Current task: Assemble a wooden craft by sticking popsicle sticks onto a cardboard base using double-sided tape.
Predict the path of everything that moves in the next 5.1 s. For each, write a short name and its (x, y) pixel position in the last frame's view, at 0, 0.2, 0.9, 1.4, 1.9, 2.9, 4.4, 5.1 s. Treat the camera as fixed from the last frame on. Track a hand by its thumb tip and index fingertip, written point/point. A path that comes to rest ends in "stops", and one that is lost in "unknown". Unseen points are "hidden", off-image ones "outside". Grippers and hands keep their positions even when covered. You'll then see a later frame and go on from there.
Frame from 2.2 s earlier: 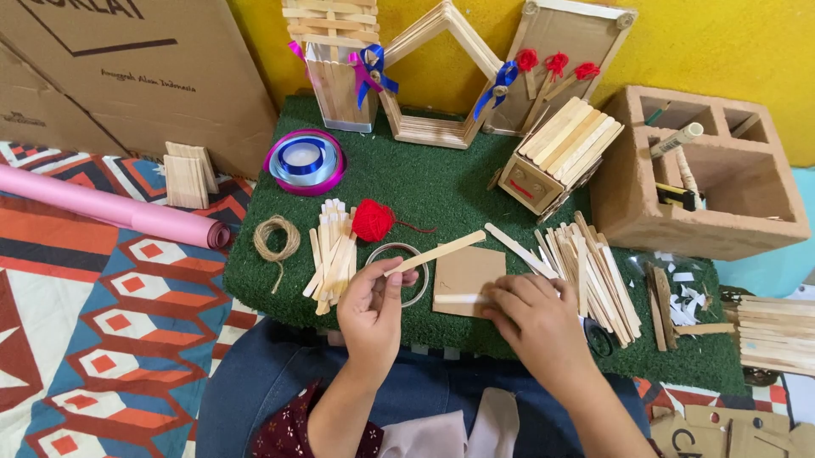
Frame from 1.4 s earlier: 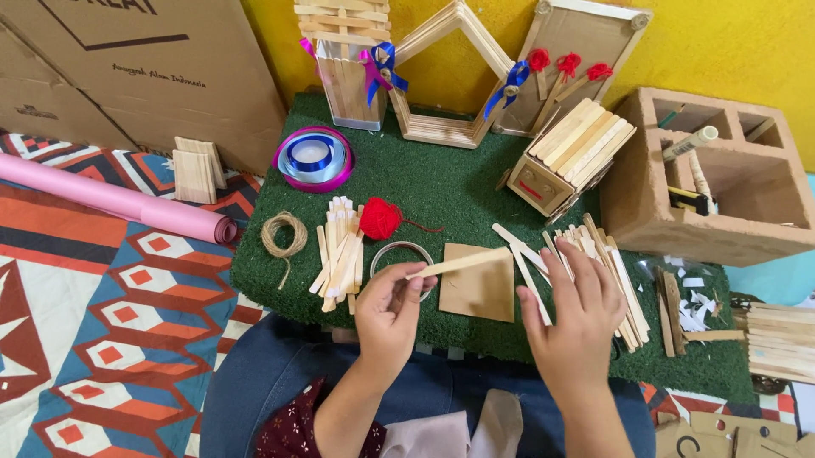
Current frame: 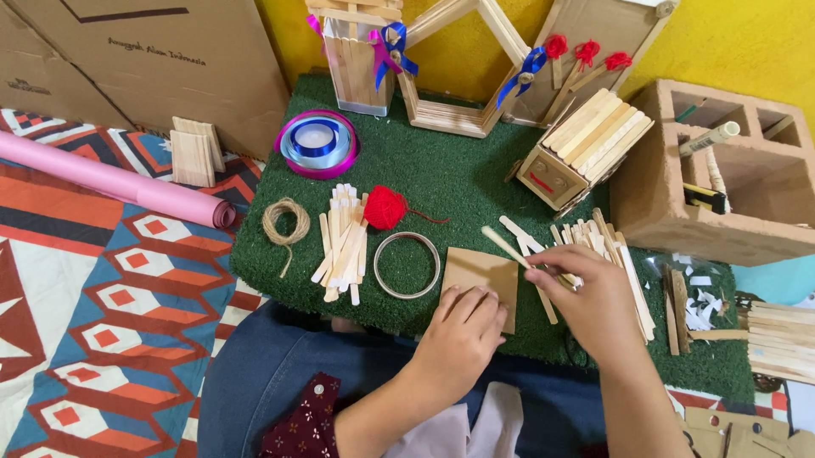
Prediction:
brown cardboard square: (480, 290) (481, 291) (481, 296) (484, 300) (485, 301) (482, 299) (484, 330) (484, 355)
wooden popsicle stick: (525, 261) (499, 264) (489, 264) (487, 264) (488, 265) (485, 264) (488, 301) (489, 316)
left hand: (499, 335)/(501, 307) (494, 321)/(497, 312) (494, 312)/(495, 291) (485, 312)/(493, 282) (483, 316)/(494, 280) (481, 311)/(492, 277) (468, 299)/(471, 293) (486, 322)/(490, 302)
right hand: (527, 274)/(525, 263) (509, 271)/(504, 263) (501, 270)/(499, 266) (501, 272)/(497, 266) (532, 276)/(529, 256) (524, 275)/(511, 275) (513, 299)/(494, 294) (495, 322)/(501, 310)

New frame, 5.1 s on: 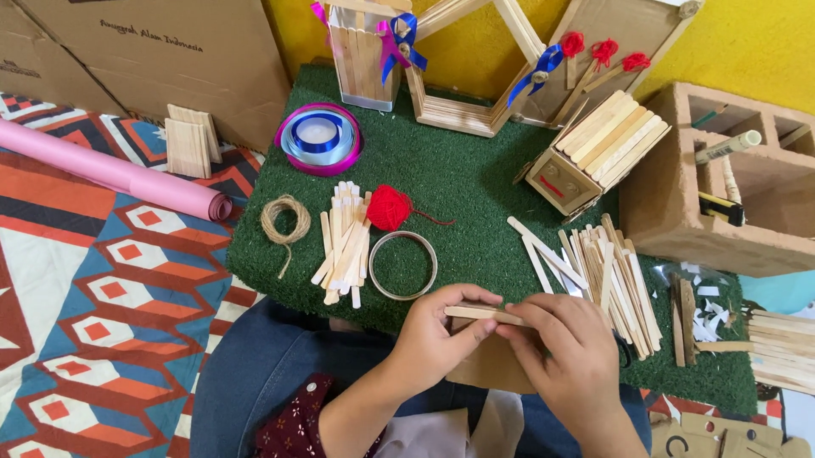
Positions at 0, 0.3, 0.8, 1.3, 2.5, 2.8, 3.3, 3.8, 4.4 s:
wooden popsicle stick: (498, 316) (502, 320) (500, 312) (513, 307) (506, 314) (506, 314) (512, 304) (525, 305) (536, 299)
left hand: (494, 322)/(499, 301) (498, 334)/(497, 313) (490, 318)/(487, 299) (492, 319)/(483, 300) (485, 314)/(486, 306) (486, 314)/(485, 303) (483, 319)/(481, 290) (479, 319)/(480, 296) (485, 324)/(491, 300)
right hand: (504, 322)/(510, 310) (512, 324)/(512, 314) (507, 320)/(506, 308) (533, 314)/(527, 310) (511, 327)/(512, 311) (518, 320)/(513, 313) (522, 308)/(514, 309) (523, 300)/(516, 303) (550, 311)/(535, 291)

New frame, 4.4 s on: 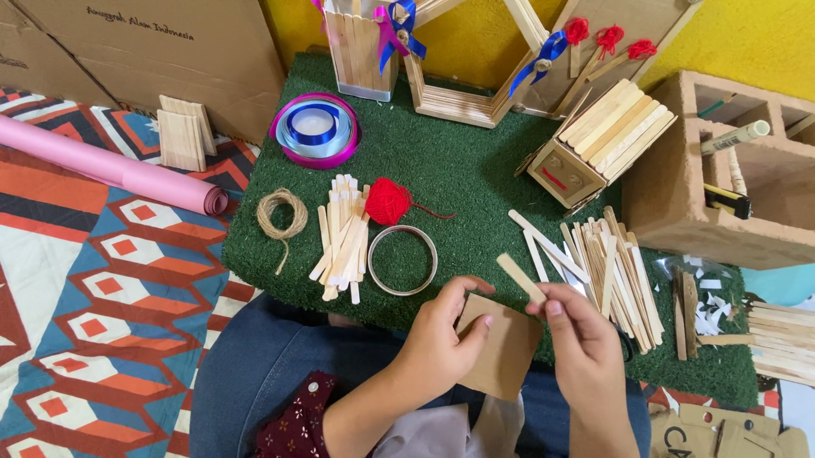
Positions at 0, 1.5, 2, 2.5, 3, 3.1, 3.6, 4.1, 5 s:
wooden popsicle stick: (536, 294) (510, 302) (517, 312) (518, 312) (511, 306) (511, 305) (515, 302) (514, 305) (508, 302)
left hand: (484, 319)/(490, 295) (488, 310)/(477, 283) (488, 307)/(494, 301) (484, 300)/(492, 301) (473, 293)/(480, 291) (474, 294)/(482, 292) (481, 300)/(485, 280) (482, 301)/(487, 294) (471, 290)/(480, 289)
right hand: (550, 306)/(535, 286) (527, 313)/(521, 301) (533, 318)/(529, 312) (538, 322)/(533, 315) (544, 326)/(569, 311) (532, 323)/(540, 315) (536, 312)/(530, 304) (541, 320)/(525, 305) (541, 332)/(542, 296)

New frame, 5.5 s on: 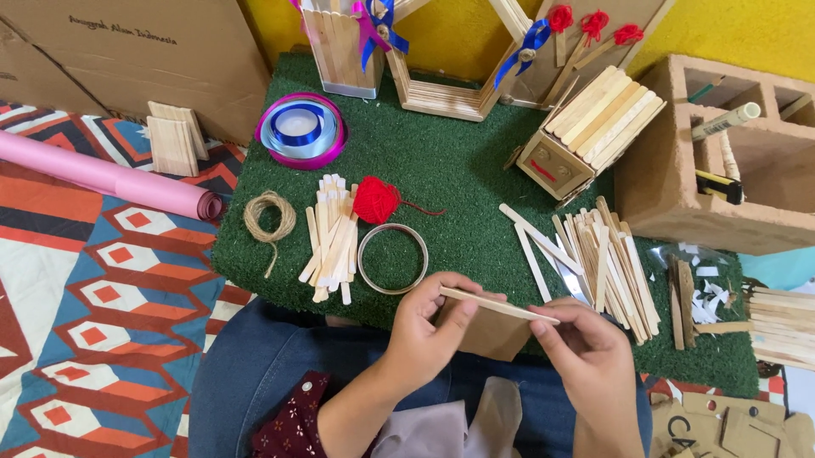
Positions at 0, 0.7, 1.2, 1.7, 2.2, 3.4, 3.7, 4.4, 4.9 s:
brown cardboard square: (490, 328) (482, 337) (485, 341) (489, 305) (489, 307) (493, 292) stops
wooden popsicle stick: (499, 307) (496, 323) (494, 313) (505, 268) (502, 259) stops
wooden popsicle stick: hidden hidden hidden hidden hidden (509, 326) (508, 320) (523, 340) (518, 338)
left hand: (475, 300)/(479, 294) (491, 316)/(485, 314) (460, 292)/(461, 275) (465, 312)/(436, 265) (506, 358)/(509, 317) (499, 324)/(498, 324) (499, 322)/(504, 321) (517, 346)/(522, 350) (514, 341)/(520, 349)
right hand: (535, 323)/(529, 316) (505, 322)/(509, 328) (530, 321)/(525, 328) (534, 292)/(541, 276) (567, 269)/(569, 267) (528, 336)/(521, 324) (527, 330)/(522, 320) (526, 348)/(529, 337) (533, 341)/(530, 335)

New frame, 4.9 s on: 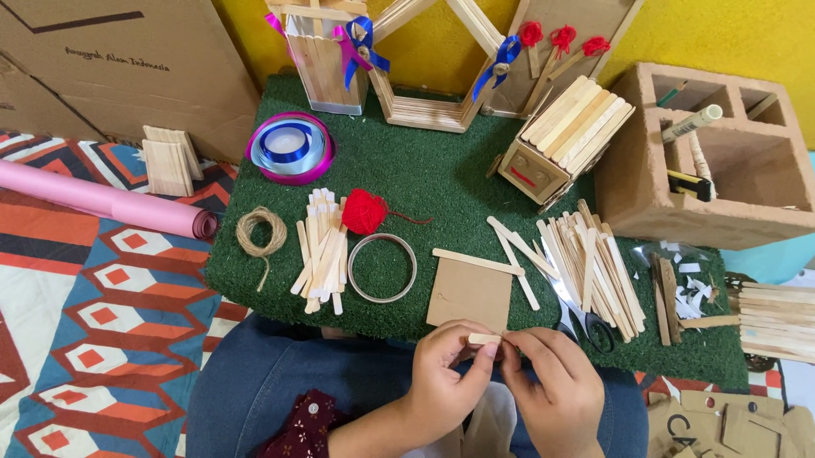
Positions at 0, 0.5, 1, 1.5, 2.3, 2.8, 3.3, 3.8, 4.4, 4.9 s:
brown cardboard square: (470, 294) (470, 294) (470, 294) (470, 294) (470, 294) (470, 294) (470, 294) (470, 294) (468, 306) (464, 318)
wooden popsicle stick: (495, 340) (500, 339) (493, 333) (499, 331) (495, 328) (487, 323) (451, 297) (489, 335) (490, 275) (470, 285)
left hand: (491, 342)/(498, 350) (490, 346)/(495, 347) (486, 336)/(495, 336) (491, 343)/(494, 346) (487, 342)/(488, 346) (471, 329)/(480, 328) (426, 301)/(439, 297) (470, 322)/(482, 329) (480, 341)/(486, 324) (487, 363)/(486, 336)
right hand: (510, 341)/(507, 336) (504, 345)/(506, 337) (509, 336)/(506, 330) (501, 335)/(502, 327) (503, 333)/(501, 329) (562, 332)/(552, 325) (715, 291)/(714, 298) (538, 356)/(524, 337) (525, 295)/(522, 292) (502, 300)/(498, 297)

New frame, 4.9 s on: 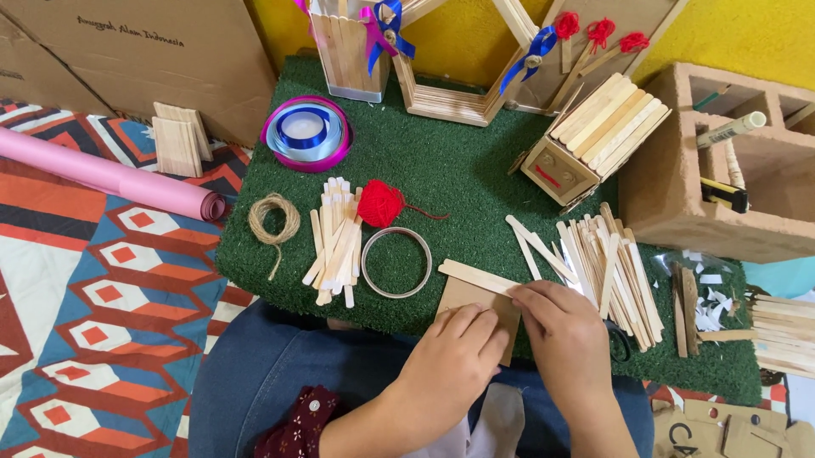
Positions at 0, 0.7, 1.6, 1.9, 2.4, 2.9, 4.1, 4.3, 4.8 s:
brown cardboard square: (478, 316) (482, 316) (482, 313) (483, 312) (483, 312) (480, 314) (468, 289) stops
wooden popsicle stick: (489, 276) (489, 276) (489, 276) (496, 272) (496, 274) (492, 278) (474, 252) stops
wooden popsicle stick: (485, 282) (487, 284) (489, 281) (489, 281) (489, 281) (486, 284) (472, 260) stops
wooden popsicle stick: (541, 248) (541, 248) (541, 248) (541, 248) (541, 248) (541, 248) (537, 254) (549, 243) (483, 323)
left hand: (499, 362)/(500, 336) (488, 334)/(478, 294) (477, 315)/(483, 285) (478, 318)/(482, 283) (479, 330)/(483, 278) (476, 336)/(483, 280) (482, 326)/(467, 276) (501, 355)/(498, 299) (480, 323)/(491, 319)
right hand: (518, 299)/(513, 296) (524, 300)/(515, 297) (513, 298)/(509, 289) (511, 307)/(498, 288) (517, 309)/(497, 281) (516, 314)/(492, 290) (566, 286)/(561, 283) (579, 283)/(578, 278) (522, 348)/(516, 328)

